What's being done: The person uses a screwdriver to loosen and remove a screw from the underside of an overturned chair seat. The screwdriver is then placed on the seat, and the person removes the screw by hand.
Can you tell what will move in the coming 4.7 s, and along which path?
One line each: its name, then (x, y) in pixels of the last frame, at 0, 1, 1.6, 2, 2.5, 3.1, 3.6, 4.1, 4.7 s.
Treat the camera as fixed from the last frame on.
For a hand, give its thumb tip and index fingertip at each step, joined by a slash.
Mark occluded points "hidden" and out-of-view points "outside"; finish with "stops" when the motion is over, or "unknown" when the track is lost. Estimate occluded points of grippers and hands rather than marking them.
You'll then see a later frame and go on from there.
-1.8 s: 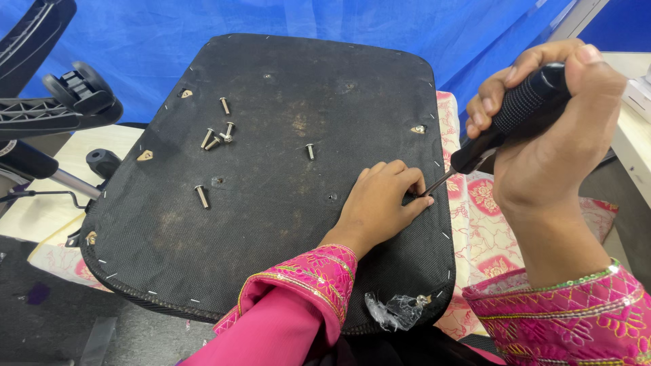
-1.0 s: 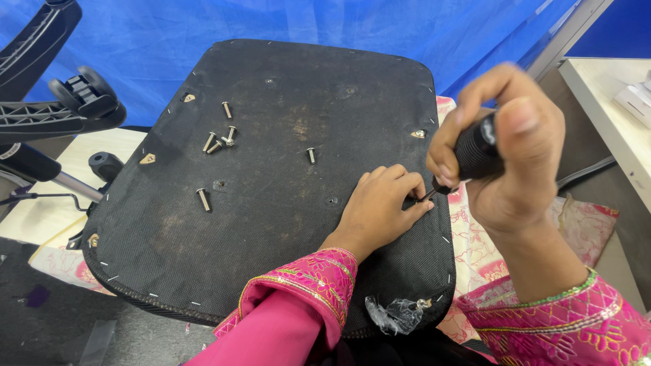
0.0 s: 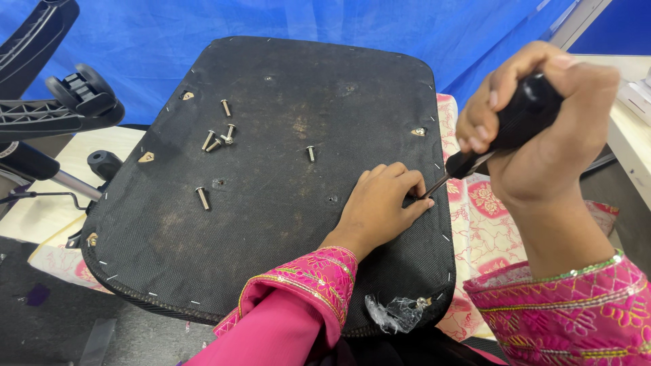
black-handled screwdriver: (493, 137) (483, 125) (473, 140) (498, 126) (494, 140) (465, 126) (485, 137) (468, 137) (498, 136)
right hand: (574, 60)/(515, 114) (558, 63)/(505, 102) (538, 75)/(491, 113) (605, 71)/(536, 96) (564, 51)/(508, 118) (538, 62)/(490, 80) (540, 64)/(508, 110) (513, 62)/(489, 88) (568, 67)/(521, 117)

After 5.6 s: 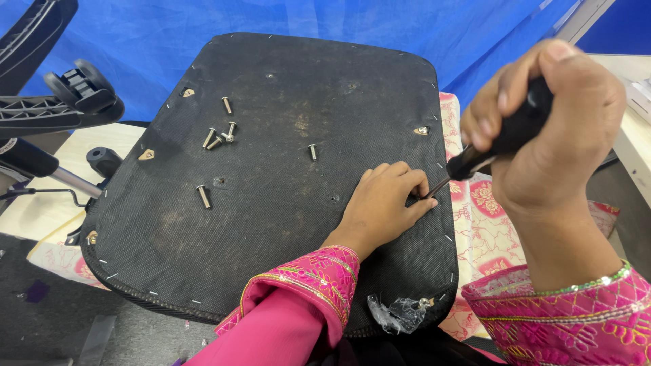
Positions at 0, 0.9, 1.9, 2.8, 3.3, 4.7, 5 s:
black-handled screwdriver: (493, 140) (480, 138) (470, 137) (501, 149) (475, 161) (461, 154) (492, 142)
right hand: (563, 61)/(518, 128) (557, 64)/(502, 119) (518, 79)/(492, 103) (554, 86)/(520, 133) (476, 116)/(465, 154) (498, 103)/(474, 118) (557, 78)/(519, 126)

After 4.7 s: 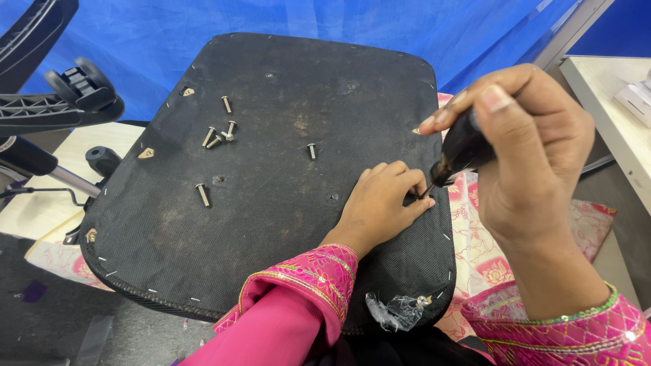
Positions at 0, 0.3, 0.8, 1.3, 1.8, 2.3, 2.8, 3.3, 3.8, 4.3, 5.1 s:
black-handled screwdriver: (460, 153) (491, 140) (488, 153) (494, 129) (514, 130) (500, 136) (489, 125) (509, 130) (481, 132) (481, 124) (478, 123)
right hand: (497, 101)/(473, 116) (556, 77)/(518, 125) (514, 70)/(509, 133) (566, 48)/(531, 90) (602, 56)/(560, 105) (584, 37)/(531, 115) (561, 58)/(534, 81) (590, 64)/(556, 101) (522, 67)/(505, 79) (568, 54)/(505, 95) (526, 34)/(478, 103)

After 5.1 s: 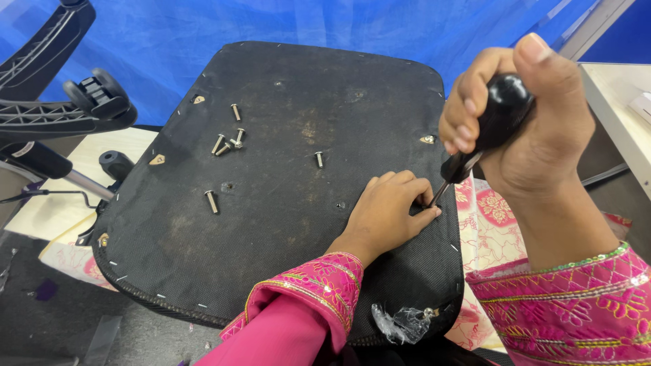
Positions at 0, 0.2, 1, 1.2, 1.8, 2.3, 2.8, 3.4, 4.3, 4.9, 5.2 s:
black-handled screwdriver: (484, 137) (481, 134) (504, 131) (505, 132) (505, 135) (509, 142) (496, 131) (491, 135) (499, 128) (500, 139) (490, 129)
right hand: (534, 50)/(485, 117) (524, 46)/(498, 87) (580, 59)/(542, 103) (577, 59)/(542, 103) (574, 51)/(539, 96) (567, 54)/(541, 114) (543, 62)/(539, 73) (553, 75)/(518, 92) (587, 81)/(531, 79) (584, 71)/(531, 115) (571, 73)/(542, 80)

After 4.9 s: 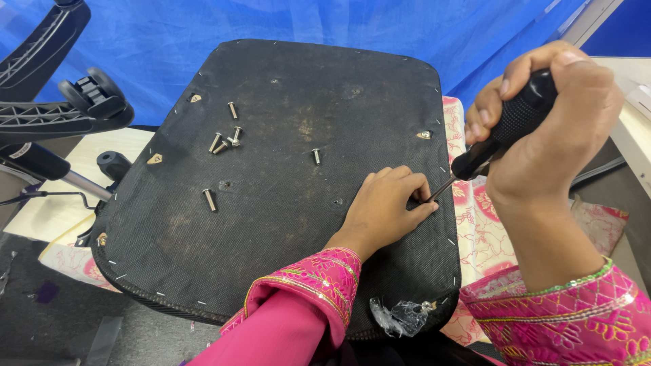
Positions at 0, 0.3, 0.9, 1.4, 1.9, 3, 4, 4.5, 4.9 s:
black-handled screwdriver: (494, 135) (484, 124) (480, 150) (488, 125) (483, 118) (457, 134) (501, 134) (490, 132) (466, 127)
right hand: (576, 66)/(525, 111) (563, 68)/(534, 75) (609, 88)/(525, 83) (563, 64)/(511, 95) (548, 30)/(498, 85) (476, 50)/(474, 73) (567, 63)/(528, 103) (544, 55)/(506, 107) (505, 55)/(490, 85)

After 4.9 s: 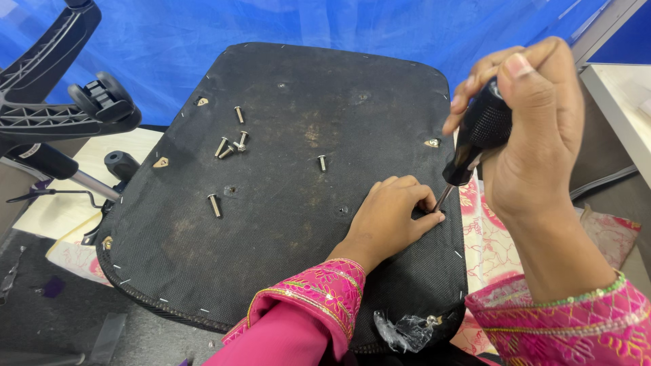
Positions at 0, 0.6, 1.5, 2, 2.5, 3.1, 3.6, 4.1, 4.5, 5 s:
black-handled screwdriver: (475, 140) (512, 142) (482, 147) (504, 146) (504, 143) (500, 144) (513, 134) (493, 148) (484, 143) (490, 136)
right hand: (518, 67)/(502, 98) (619, 82)/(544, 121) (548, 76)/(502, 110) (566, 55)/(538, 103) (531, 35)/(530, 86) (525, 44)/(528, 81) (536, 61)/(554, 65) (531, 75)/(517, 116) (555, 81)/(478, 109) (538, 55)/(494, 112)

